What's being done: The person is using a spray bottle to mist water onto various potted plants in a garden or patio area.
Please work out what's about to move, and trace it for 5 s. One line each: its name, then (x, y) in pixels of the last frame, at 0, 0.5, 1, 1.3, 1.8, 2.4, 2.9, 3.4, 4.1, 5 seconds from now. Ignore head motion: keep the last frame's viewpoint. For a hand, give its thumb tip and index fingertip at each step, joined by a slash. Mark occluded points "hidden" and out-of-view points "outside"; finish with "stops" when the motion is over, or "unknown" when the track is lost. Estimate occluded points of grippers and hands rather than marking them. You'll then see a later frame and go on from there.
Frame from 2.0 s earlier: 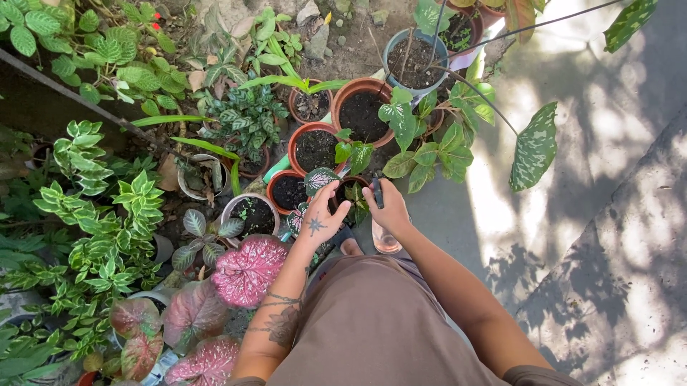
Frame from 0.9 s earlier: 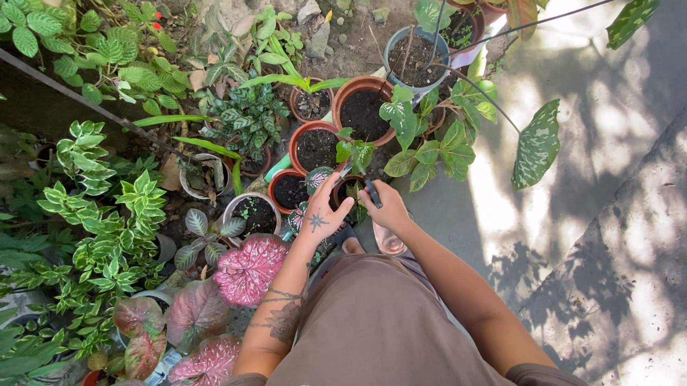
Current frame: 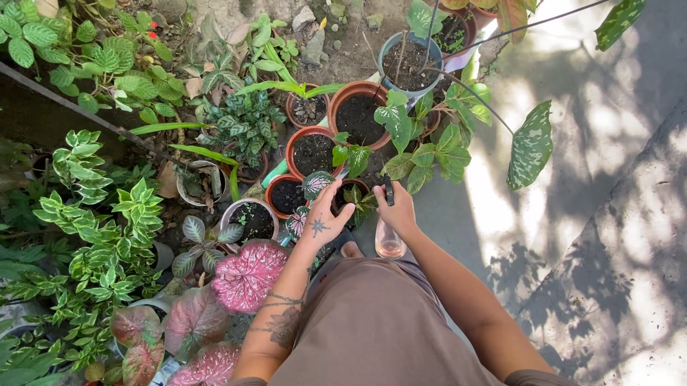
clear spray bottle with black trigger: (390, 225) (376, 221) (365, 207) (347, 205) (338, 213) (335, 218) (337, 221) (331, 220) (342, 219) (480, 159)
left hand: (354, 203)/(340, 178) (372, 217)/(363, 179) (376, 209)/(362, 162) (357, 190)/(348, 160) (347, 188)/(349, 174) (344, 190)/(345, 189) (346, 192)/(349, 192) (338, 189)/(339, 190) (349, 191)/(350, 188) (509, 138)/(471, 131)
right hand: (375, 189)/(380, 194) (359, 184)/(371, 179) (338, 187)/(360, 163) (337, 201)/(353, 161) (364, 182)/(377, 156) (371, 180)/(380, 159) (371, 181)/(381, 159) (369, 183)/(379, 160) (375, 184)/(384, 160) (463, 176)/(475, 124)

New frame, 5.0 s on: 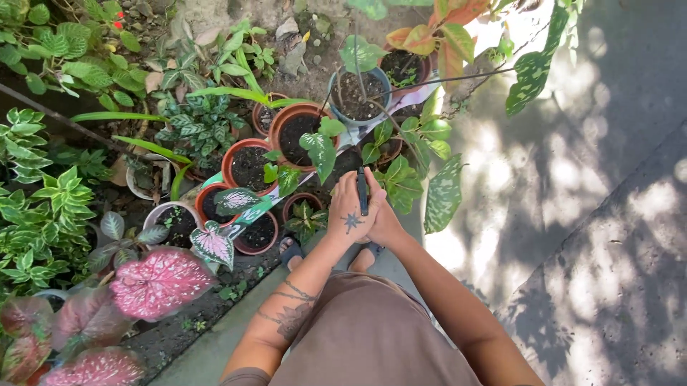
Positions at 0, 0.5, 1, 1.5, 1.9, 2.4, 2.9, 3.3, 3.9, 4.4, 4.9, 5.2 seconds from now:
clear spray bottle with black trigger: (363, 204) (389, 199) (392, 185) (408, 170) (411, 167) (408, 172) (406, 170) (404, 173) (395, 173) (399, 165) stops
large variegated leaf on a long stem: (376, 5) (376, 5) (376, 5) outside outside outside (291, 3) (295, 3) (294, 6) (293, 6) (291, 9) (286, 12)
left hand: (381, 189)/(359, 175) (386, 176)/(371, 151) (360, 107)/(348, 96) (356, 47)/(354, 47) (353, 35)/(347, 60) (328, 52)/(323, 56) (324, 57)/(322, 59) (327, 58)/(325, 60) (328, 55)/(325, 60) (327, 55)/(324, 57) (328, 56)/(325, 63) (326, 58)/(321, 71)
right hand: (349, 217)/(368, 167) (375, 174)/(387, 153) (382, 152)/(389, 151) (395, 138)/(397, 140) (398, 137)/(399, 140) (396, 145)/(399, 145) (392, 141)/(397, 141) (392, 142)/(396, 143) (383, 139)/(388, 146) (390, 130)/(393, 137) (382, 137)/(386, 143) (388, 133)/(392, 141)

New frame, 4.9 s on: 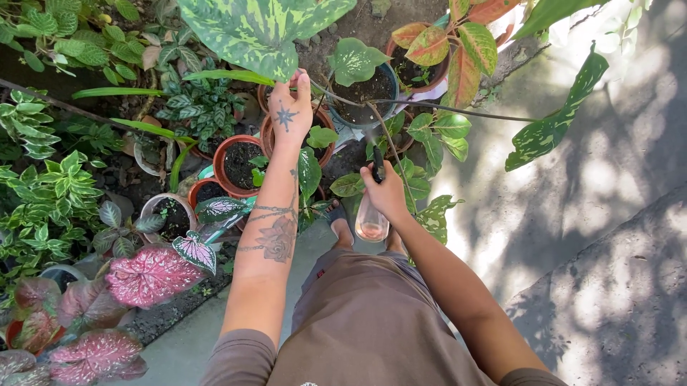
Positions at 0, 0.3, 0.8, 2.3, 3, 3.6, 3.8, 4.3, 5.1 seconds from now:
clear spray bottle with black trigger: (374, 205) (378, 203) (377, 203) (377, 201) (373, 205) (376, 204) (376, 205) (378, 199) (349, 187)
large variegated leaf on a long stem: (255, 24) (251, 26) (252, 26) (249, 28) (249, 28) (253, 23) (265, 22) (358, 23) (358, 23)
left hand: (304, 75)/(305, 78) (302, 76)/(301, 85) (301, 78)/(299, 76) (299, 79)/(298, 78) (300, 79)/(299, 76) (299, 82)/(299, 78) (305, 81)/(305, 80) (341, 140)/(345, 113) (358, 172)/(346, 139)
right hand: (364, 167)/(369, 173) (371, 164)/(375, 171) (364, 168)/(372, 168) (364, 168)/(373, 164) (361, 170)/(369, 169) (364, 170)/(373, 169) (364, 171)/(373, 170) (361, 166)/(376, 155) (367, 153)/(351, 135)

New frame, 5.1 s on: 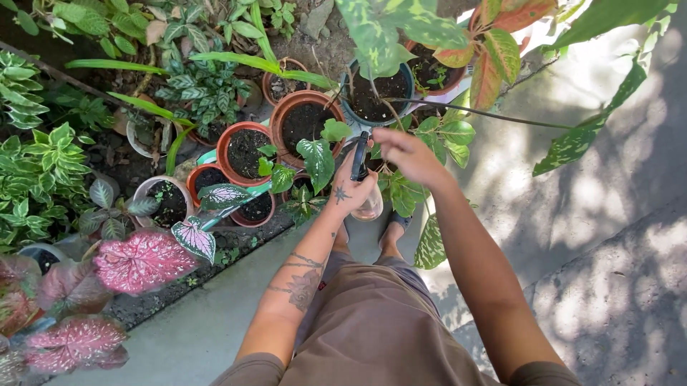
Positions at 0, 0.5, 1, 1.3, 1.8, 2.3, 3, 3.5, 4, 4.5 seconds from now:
large variegated leaf on a long stem: (395, 26) (396, 10) (527, 59) (544, 56) (546, 59) (542, 55) (541, 55) (545, 42) (549, 37) (549, 34)
left hand: (375, 171)/(365, 137) (364, 167)/(363, 150) (366, 170)/(367, 153) (371, 171)/(371, 158) (372, 168)/(373, 164) (372, 162)/(375, 160) (366, 159)/(367, 156) stops
right hand: (389, 153)/(373, 134) (367, 73)/(371, 66) (417, 85)/(418, 80) (425, 88)/(428, 83) (429, 86)/(430, 82) (427, 85)/(427, 81) stops

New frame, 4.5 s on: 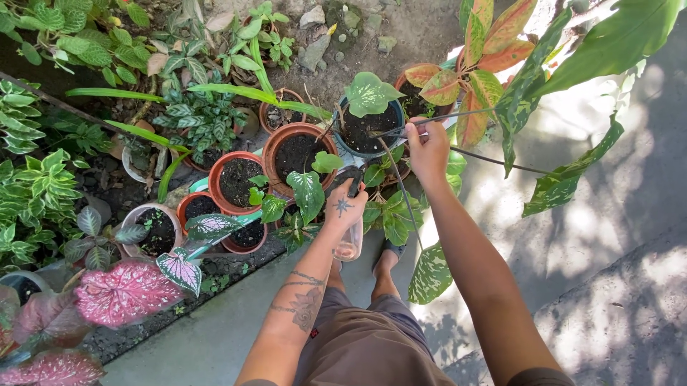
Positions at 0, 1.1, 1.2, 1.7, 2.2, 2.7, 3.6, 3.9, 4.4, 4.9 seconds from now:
clear spray bottle with black trigger: (350, 223) (349, 225) (349, 228) (350, 240) (378, 254) (395, 252) (243, 358) outside outside outside
large variegated leaf on a long stem: (526, 88) (426, 53) (399, 50) (388, 40) (388, 40) (388, 40) hidden hidden hidden hidden
left hand: (357, 194)/(359, 192) (360, 199)/(360, 196) (360, 200)/(360, 197) (359, 209)/(360, 205) (397, 230)/(381, 209) (401, 287)/(378, 242) outside outside outside outside
right hand: (410, 124)/(412, 119) (407, 129)/(409, 124) (409, 138)/(411, 134) (399, 217)/(397, 205) (376, 260)/(396, 201) (373, 251)/(377, 232) (214, 351)/(206, 336) outside outside outside

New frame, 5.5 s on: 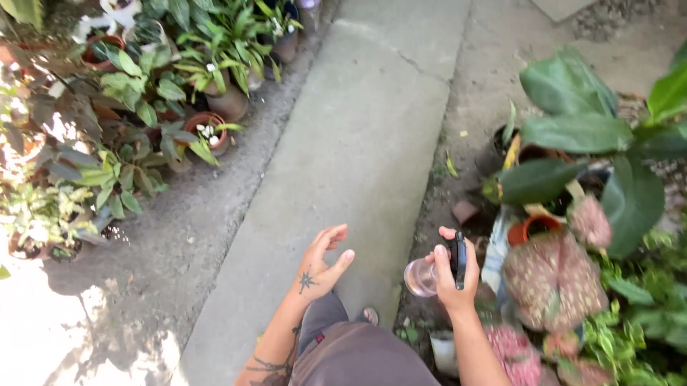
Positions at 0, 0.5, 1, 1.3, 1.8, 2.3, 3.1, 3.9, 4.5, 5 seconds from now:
clear spray bottle with black trigger: (436, 271) (433, 175) (460, 113) (482, 61) outside outside outside outside outside outside
left hand: (352, 253)/(345, 229) (360, 146)/(362, 126) (397, 76)/(400, 59) (426, 23)/(425, 8) outside outside outside outside outside outside
right hand: (442, 248)/(447, 234) (441, 156)/(448, 146) (472, 97)/(481, 90) (490, 44)/(496, 37) outside outside outside outside outside outside

